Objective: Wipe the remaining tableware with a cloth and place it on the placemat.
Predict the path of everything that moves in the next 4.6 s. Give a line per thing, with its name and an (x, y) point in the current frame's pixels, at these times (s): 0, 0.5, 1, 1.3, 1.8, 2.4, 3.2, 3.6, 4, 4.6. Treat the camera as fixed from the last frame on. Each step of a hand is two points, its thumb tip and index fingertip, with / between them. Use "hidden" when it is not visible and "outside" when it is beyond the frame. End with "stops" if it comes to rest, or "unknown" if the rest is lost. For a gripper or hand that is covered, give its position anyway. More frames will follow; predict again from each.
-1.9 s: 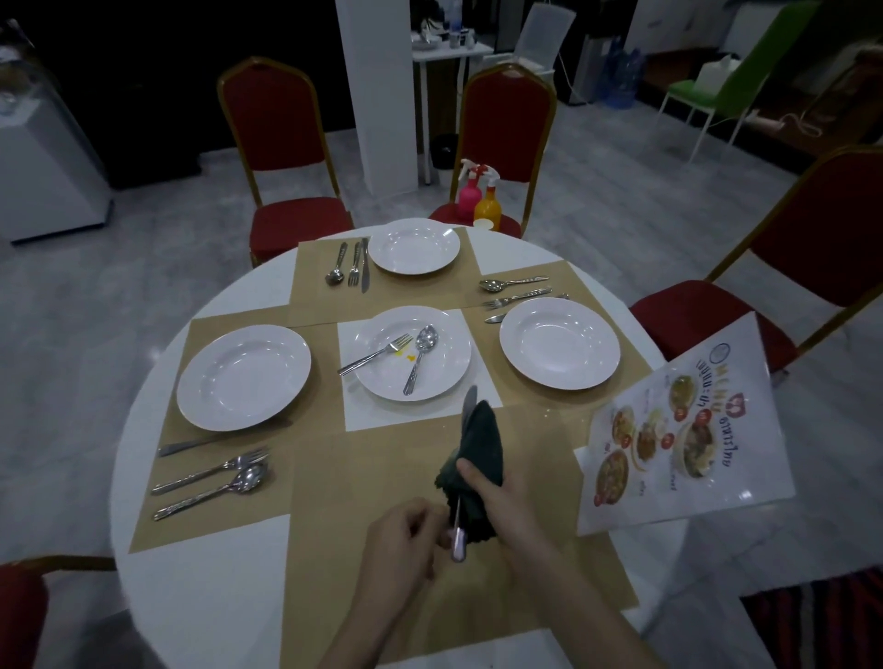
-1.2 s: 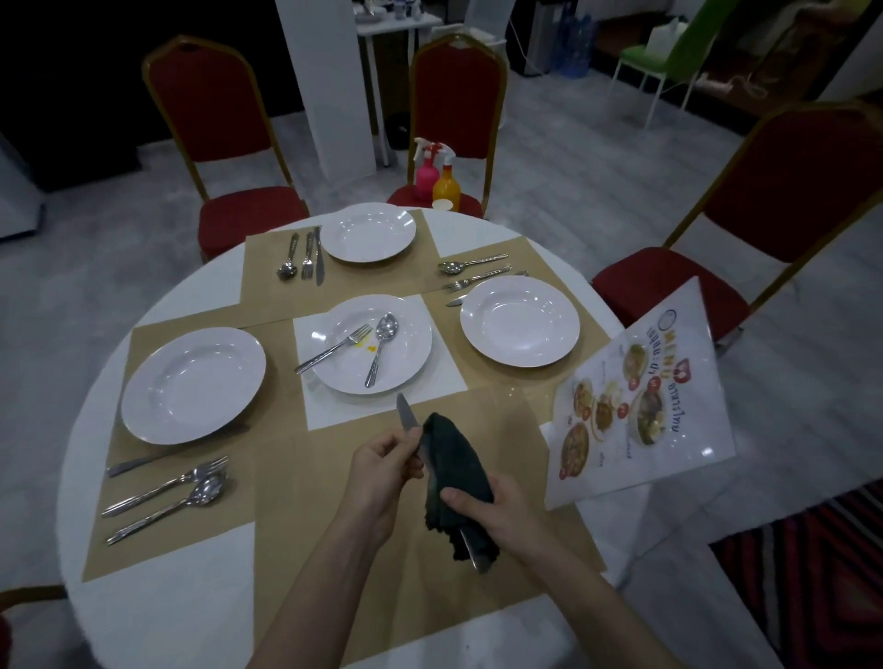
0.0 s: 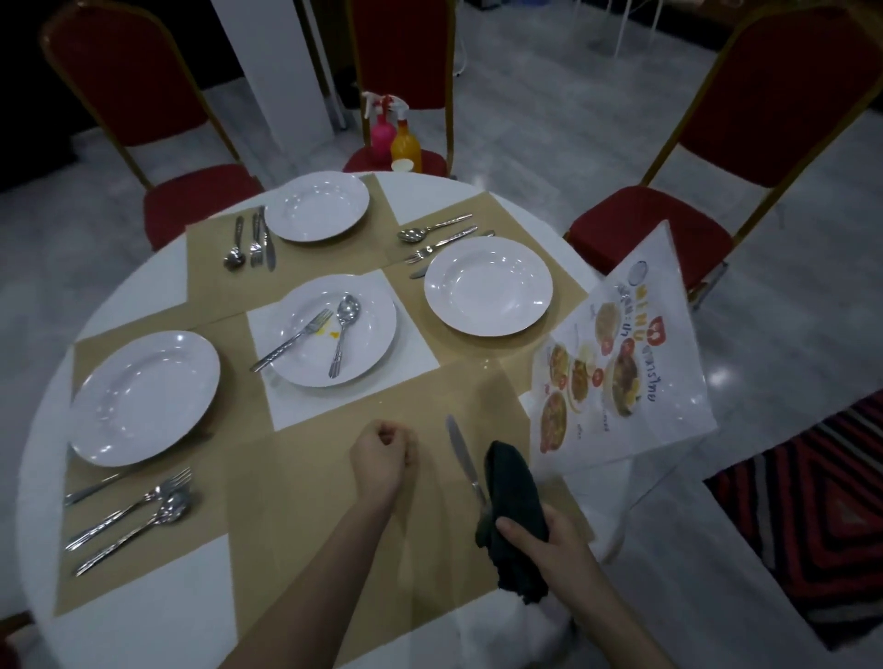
dark green cloth: (512, 517) (424, 457) (403, 424) (396, 417) (401, 451) (400, 453) (405, 465) (388, 473) (390, 469) (378, 483)
silver spoon: (342, 334) (342, 334) (341, 326) (352, 389) (367, 469) (374, 496) (377, 505) (371, 514) (378, 509) (371, 482)
left hand: (400, 433)/(404, 440) (332, 353)/(324, 354) (331, 355)/(329, 369) (342, 420)/(349, 436) (358, 508)/(368, 522) (367, 521)/(373, 534) (371, 519)/(385, 535) (369, 536)/(379, 552) (376, 528)/(386, 541) (371, 518)/(387, 542)
right hand: (499, 521)/(499, 519) (411, 446)/(413, 454) (396, 410)/(400, 412) (391, 406)/(391, 409) (399, 432)/(392, 440) (391, 443)/(390, 449) (390, 463)/(396, 454) (370, 467)/(382, 465) (372, 466)/(380, 461) (364, 472)/(365, 469)

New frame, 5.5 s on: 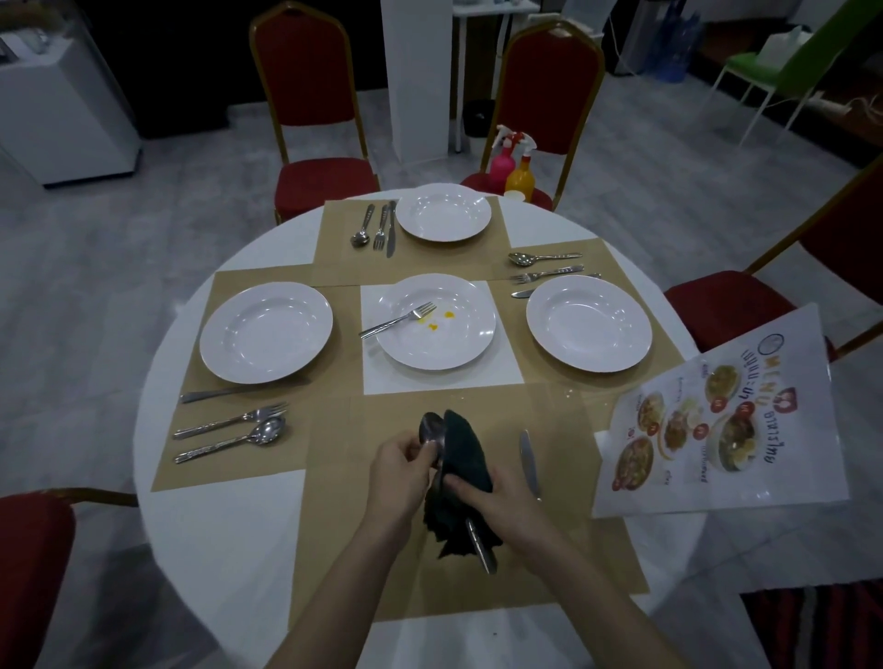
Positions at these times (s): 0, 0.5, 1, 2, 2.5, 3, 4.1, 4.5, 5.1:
dark green cloth: (459, 483) (465, 485) (462, 486) (490, 450) (489, 452) (483, 451) (574, 490) (539, 487) (463, 409)
silver spoon: (455, 490) (460, 492) (460, 499) (475, 487) (482, 493) (481, 482) (465, 509) (470, 528) (470, 528)
left hand: (440, 437)/(438, 462) (440, 444)/(444, 466) (440, 459)/(446, 478) (464, 513)/(464, 546) (482, 506)/(482, 536) (483, 508)/(486, 537) (466, 530)/(472, 555) (460, 512)/(449, 540) (382, 327)/(374, 318)
right hand: (445, 475)/(443, 477) (449, 473)/(448, 480) (447, 476)/(445, 480) (472, 426)/(489, 429) (481, 435)/(491, 432) (473, 431)/(484, 429) (562, 479)/(566, 475) (529, 475)/(533, 469) (458, 376)/(462, 388)

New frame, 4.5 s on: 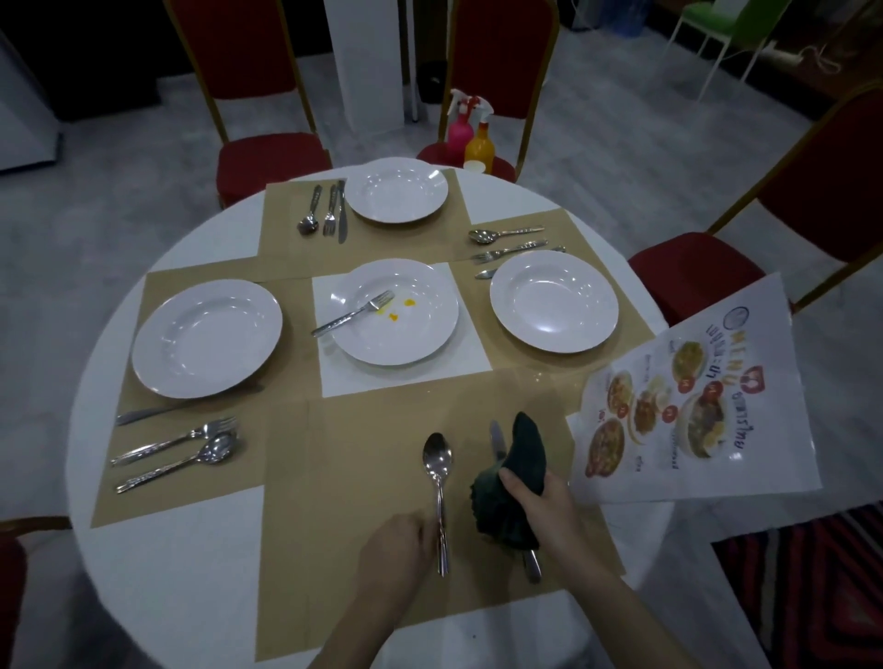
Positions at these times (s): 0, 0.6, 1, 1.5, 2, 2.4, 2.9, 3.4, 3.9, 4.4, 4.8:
dark green cloth: (510, 483) (426, 407) (416, 406) (422, 400) (427, 439) (427, 440) (436, 436) (435, 445) (430, 431) (433, 447) (449, 452)
silver fork: (353, 313) (353, 313) (348, 306) (376, 387) (425, 469) (421, 469) (434, 470) (424, 443) (428, 452) (435, 467) (435, 448)
left hand: (431, 515)/(422, 544) (335, 324)/(326, 314) (332, 320)/(330, 329) (367, 425)/(372, 441) (424, 493)/(429, 510) (418, 491)/(425, 513) (433, 496)/(444, 518) (421, 470)/(422, 497) (429, 474)/(433, 504) (413, 406)/(417, 430) (400, 387)/(402, 415)
right hand: (499, 471)/(503, 464) (417, 374)/(425, 383) (419, 377)/(421, 380) (436, 370)/(421, 378) (430, 415)/(425, 430) (423, 420)/(423, 429) (433, 414)/(435, 425) (430, 427)/(421, 435) (426, 410)/(423, 424) (422, 434)/(423, 445) (433, 445)/(434, 455)

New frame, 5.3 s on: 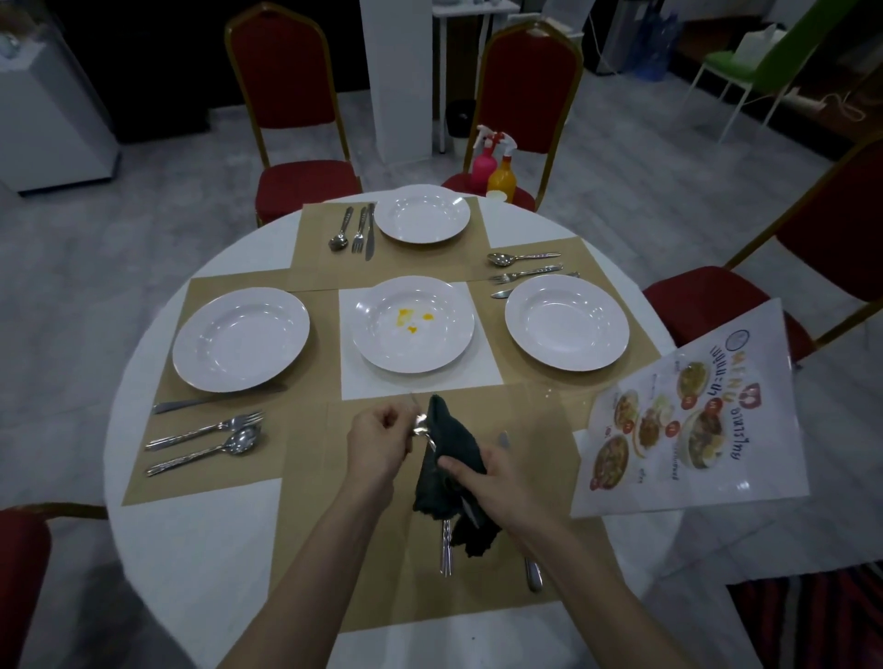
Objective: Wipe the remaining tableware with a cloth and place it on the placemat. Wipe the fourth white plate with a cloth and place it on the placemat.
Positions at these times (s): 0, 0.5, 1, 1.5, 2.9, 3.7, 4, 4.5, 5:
dark green cloth: (453, 472) (465, 496) (450, 494) (472, 494) (549, 530) (465, 455) (465, 459) (510, 444) (405, 424)
silver fork: (446, 469) (442, 456) (420, 437) (454, 451) (498, 501) hidden hidden (487, 553) (487, 553)
white plate: (413, 324) (413, 324) (413, 324) (413, 324) (413, 324) (411, 322) (410, 322) (394, 401) (439, 452)
left hand: (415, 405)/(415, 434) (444, 439)/(449, 457) (413, 415)/(420, 431) (454, 464)/(461, 470) (492, 498)/(490, 500) (390, 357)/(387, 366) (389, 361)/(385, 355) (355, 456)/(359, 433) (384, 504)/(382, 468)
right hand: (440, 459)/(442, 471) (455, 479)/(454, 493) (436, 469)/(434, 478) (460, 472)/(456, 481) (559, 498)/(539, 505) (474, 434)/(468, 442) (477, 440)/(474, 437) (517, 425)/(518, 417) (413, 445)/(412, 415)

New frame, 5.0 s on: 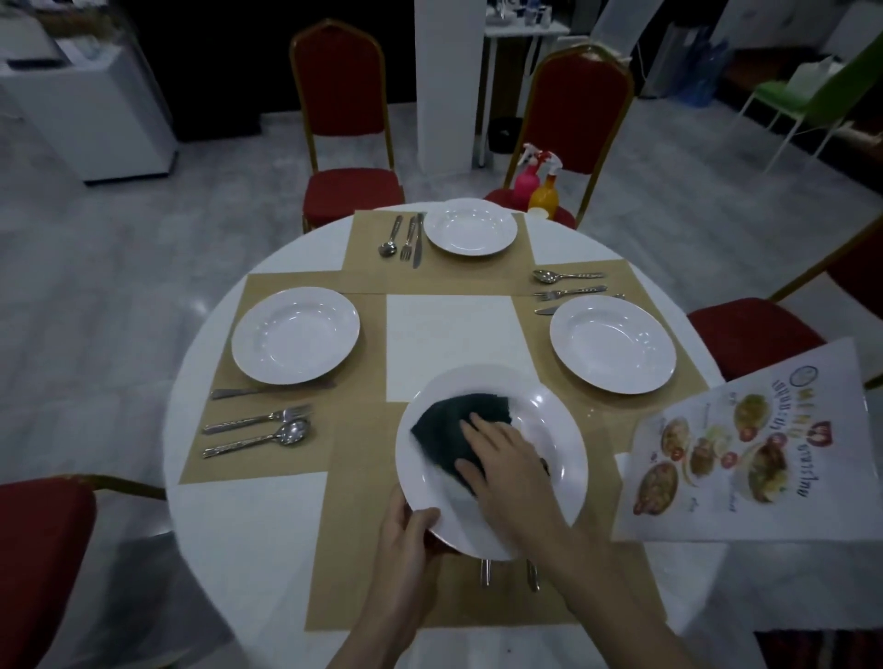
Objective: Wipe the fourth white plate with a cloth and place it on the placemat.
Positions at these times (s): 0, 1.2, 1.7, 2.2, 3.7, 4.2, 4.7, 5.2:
dark green cloth: (458, 430) (515, 441) (519, 443) (509, 460) (491, 459) (516, 454) (505, 489) (483, 508)
white plate: (491, 461) (498, 483) (484, 474) (465, 471) (500, 474) (501, 486) (487, 479) (472, 470)
left hand: (437, 506)/(437, 471) (449, 538)/(444, 498) (441, 533)/(425, 489) (431, 537)/(412, 493) (467, 522)/(464, 494) (457, 540)/(454, 499) (427, 532)/(431, 485) (409, 511)/(412, 473)
right hand: (466, 451)/(465, 422) (529, 482)/(512, 445) (537, 473)/(523, 458) (524, 480)/(512, 478) (502, 455)/(486, 453) (541, 473)/(521, 433) (541, 501)/(526, 484) (527, 530)/(515, 512)

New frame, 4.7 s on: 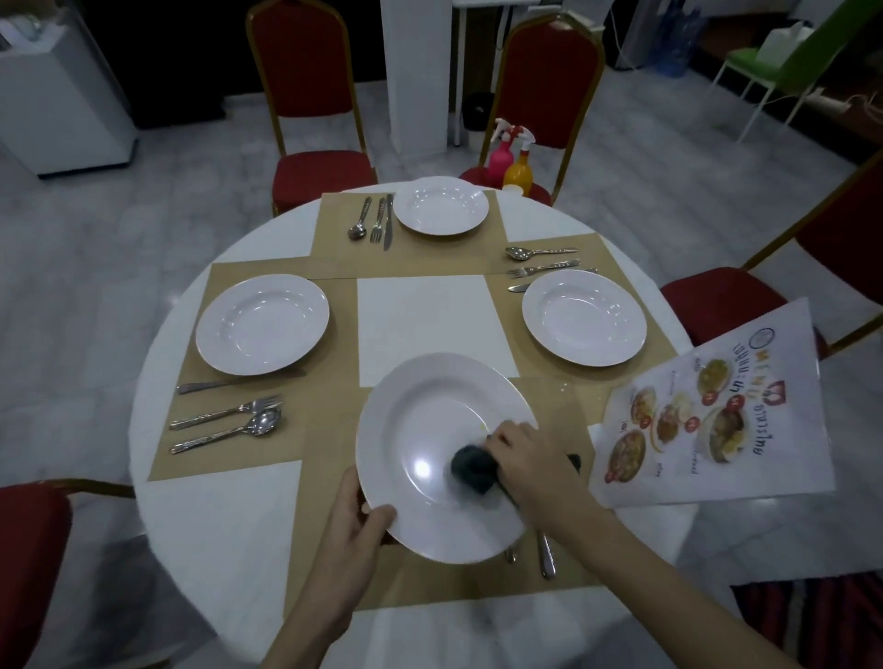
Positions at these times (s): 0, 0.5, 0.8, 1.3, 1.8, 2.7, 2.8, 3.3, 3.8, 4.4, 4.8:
dark green cloth: (476, 466) (455, 486) (488, 421) (488, 412) (493, 434) (442, 411) (415, 429) (498, 438) (508, 414) (493, 477) (477, 438)
white plate: (448, 457) (432, 449) (478, 468) (474, 470) (458, 469) (480, 425) (467, 405) (466, 426) (481, 432) (466, 449) (482, 463)
left hand: (394, 513)/(398, 467) (375, 493)/(377, 456) (433, 511)/(424, 479) (417, 519)/(416, 488) (406, 531)/(401, 493) (433, 475)/(430, 443) (419, 465)/(416, 425) (419, 465)/(416, 435) (434, 490)/(428, 454) (414, 497)/(412, 457) (435, 508)/(427, 468)
right hand: (512, 476)/(496, 460) (499, 505)/(486, 488) (531, 442)/(520, 431) (540, 438)/(527, 430) (542, 486)/(527, 458) (468, 433)/(460, 416) (442, 464)/(434, 440) (519, 465)/(498, 430) (523, 438)/(515, 404) (523, 520)/(511, 490) (504, 448)/(491, 434)

